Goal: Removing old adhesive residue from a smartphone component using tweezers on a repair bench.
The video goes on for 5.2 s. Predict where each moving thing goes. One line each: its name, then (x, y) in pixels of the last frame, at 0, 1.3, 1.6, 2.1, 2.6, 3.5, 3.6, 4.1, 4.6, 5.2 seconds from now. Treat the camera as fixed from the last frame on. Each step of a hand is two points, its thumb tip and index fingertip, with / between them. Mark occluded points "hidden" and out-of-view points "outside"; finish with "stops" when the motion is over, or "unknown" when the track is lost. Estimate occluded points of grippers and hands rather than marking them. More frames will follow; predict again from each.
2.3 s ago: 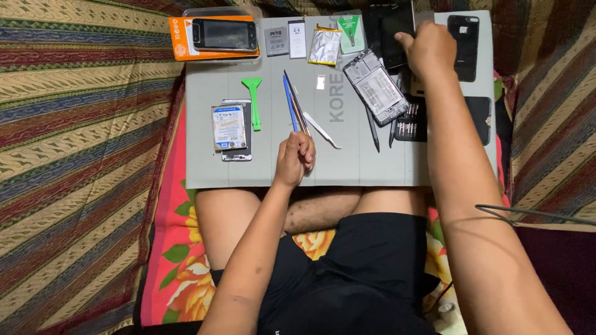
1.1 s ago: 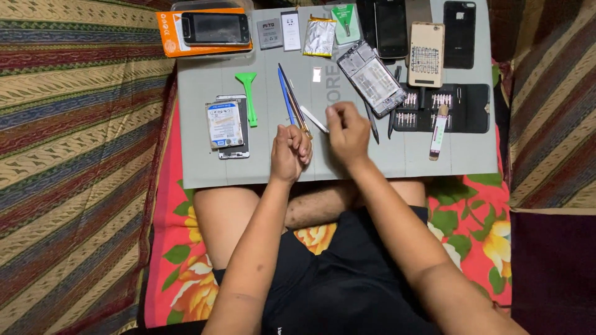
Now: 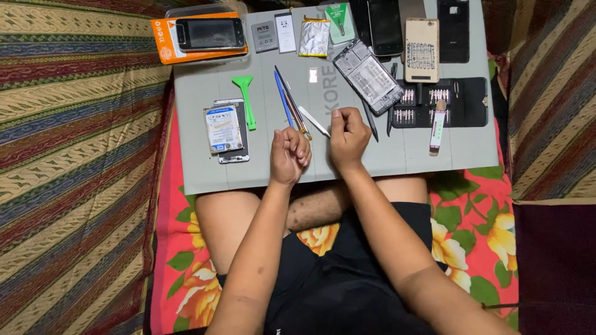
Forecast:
hard drive with blue and white label: (223, 128) (223, 128) (223, 128) (223, 128) (223, 128) (223, 128) (223, 128) (223, 128) (223, 128) (225, 116)
curved metal tweezers: (317, 124) (317, 124) (317, 125) (319, 110) (320, 109) (318, 109) (318, 108) hidden hidden hidden
bunch of thin tools with blue spudger: (288, 102) (288, 102) (288, 101) (287, 94) (274, 87) (268, 94) stops
left hand: (271, 128)/(290, 149) (304, 127)/(289, 114) (305, 127)/(292, 112) (302, 116)/(294, 101) (287, 108)/(281, 93) (280, 118)/(267, 103) (279, 118)/(267, 105) (272, 117)/(270, 108) (260, 131)/(224, 113) (249, 131)/(213, 110)
right hand: (340, 110)/(335, 118) (337, 109)/(333, 117) (313, 120)/(321, 119) (321, 112)/(326, 113) (320, 112)/(326, 113) (321, 114)/(325, 112) (320, 113)/(325, 111) (306, 111)/(304, 103) (301, 113)/(295, 101) (302, 113)/(295, 101)

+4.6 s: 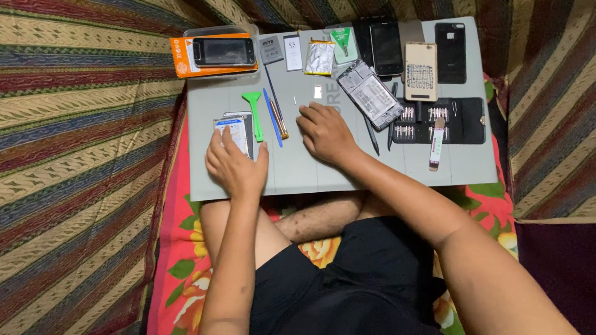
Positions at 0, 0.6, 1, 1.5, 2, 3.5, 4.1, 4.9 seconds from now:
hard drive with blue and white label: (233, 136) (232, 132) (231, 130) (233, 131) (233, 131) (295, 120) (305, 127) (315, 120)
left hand: (264, 147)/(230, 129) (254, 147)/(220, 125) (250, 139)/(215, 121) (247, 136)/(215, 121) (248, 139)/(216, 122) (307, 135)/(287, 118) (312, 141)/(296, 124) (315, 136)/(297, 115)
right hand: (305, 130)/(298, 118) (305, 130)/(299, 119) (305, 130)/(299, 119) (306, 130)/(299, 119) (306, 130)/(300, 119) (316, 126)/(318, 103) (309, 131)/(318, 102) (319, 105)/(320, 100)

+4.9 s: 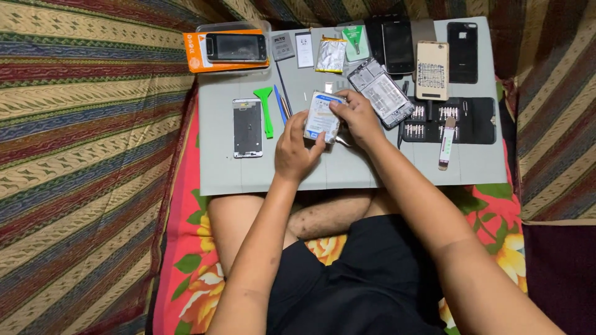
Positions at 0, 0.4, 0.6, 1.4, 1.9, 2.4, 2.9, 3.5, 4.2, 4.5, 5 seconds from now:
left hand: (324, 134)/(306, 113) (322, 131)/(307, 106) (316, 129)/(306, 107) (313, 125)/(299, 108) (317, 126)/(303, 109) (321, 128)/(304, 111) stops
right hand: (329, 103)/(329, 98) (332, 98)/(332, 94) (331, 101)/(332, 92) (329, 110)/(334, 93) (326, 110)/(332, 92) (327, 106)/(327, 91) (329, 108)/(328, 91) (325, 110)/(326, 94) (326, 106)/(327, 94) (324, 111)/(326, 93) (332, 115)/(330, 99)

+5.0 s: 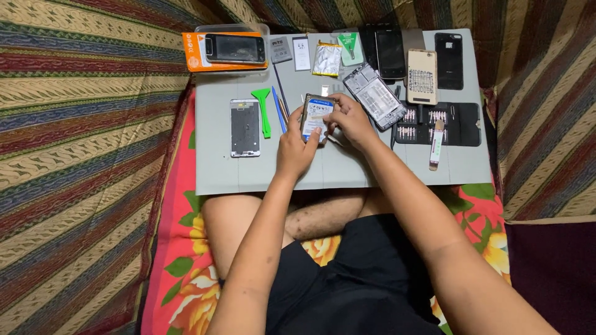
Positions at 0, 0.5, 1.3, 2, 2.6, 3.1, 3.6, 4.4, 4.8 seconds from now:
hard drive with blue and white label: (318, 118) (322, 122) (300, 110) (292, 109) (301, 111) (310, 114) (312, 115) (311, 115) (250, 97)
curved metal tweezers: (332, 140) (332, 140) (332, 140) (326, 133) (355, 112) stops
left hand: (318, 131)/(303, 108) (323, 134)/(309, 111) (307, 121)/(286, 103) (299, 116)/(279, 104) (303, 119)/(286, 103) (315, 126)/(297, 105) (319, 129)/(299, 106) (319, 129)/(299, 106) (249, 101)/(234, 95)
right hand: (327, 117)/(324, 102) (331, 119)/(328, 109) (333, 116)/(324, 105) (333, 138)/(335, 134) (344, 110)/(351, 111) (344, 112)/(342, 110) (333, 120)/(335, 115) (340, 116)/(339, 114) (343, 115)/(342, 112)

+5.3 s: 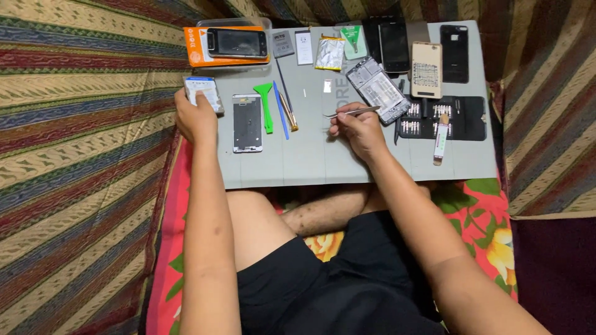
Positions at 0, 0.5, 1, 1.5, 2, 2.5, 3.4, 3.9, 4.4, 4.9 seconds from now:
white-edged smartphone chassis: (247, 123) (247, 123) (247, 123) (247, 123) (247, 123) (249, 119) (273, 103) (301, 122) (279, 120) (283, 121)
left hand: (199, 93)/(188, 89) (207, 95)/(195, 92) (212, 97)/(197, 90) (208, 93)/(196, 91) (199, 92)/(194, 93) (260, 128)/(224, 120) (273, 120)/(261, 103) (305, 133)/(281, 110) (282, 126)/(279, 111) (269, 124)/(284, 115)

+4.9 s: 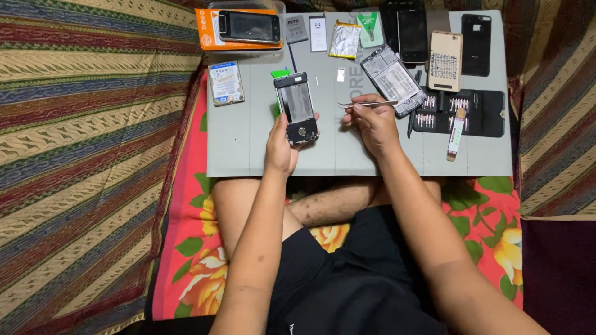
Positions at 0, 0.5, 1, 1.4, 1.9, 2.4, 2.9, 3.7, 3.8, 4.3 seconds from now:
white-edged smartphone chassis: (296, 109) (299, 111) (325, 123) (328, 129) stops
curved metal tweezers: (368, 104) (366, 105) (363, 106) (360, 109) (356, 113) (353, 120) stops
left hand: (280, 115)/(296, 106) (283, 115)/(295, 108) (328, 135)/(310, 103) (341, 158)/(314, 107) (337, 165)/(322, 115) stops
right hand: (356, 104)/(356, 99) (354, 105)/(353, 100) (347, 109)/(350, 100) (340, 113)/(348, 109) (336, 118)/(341, 114) (337, 120)/(340, 116) (332, 123)/(336, 122) stops

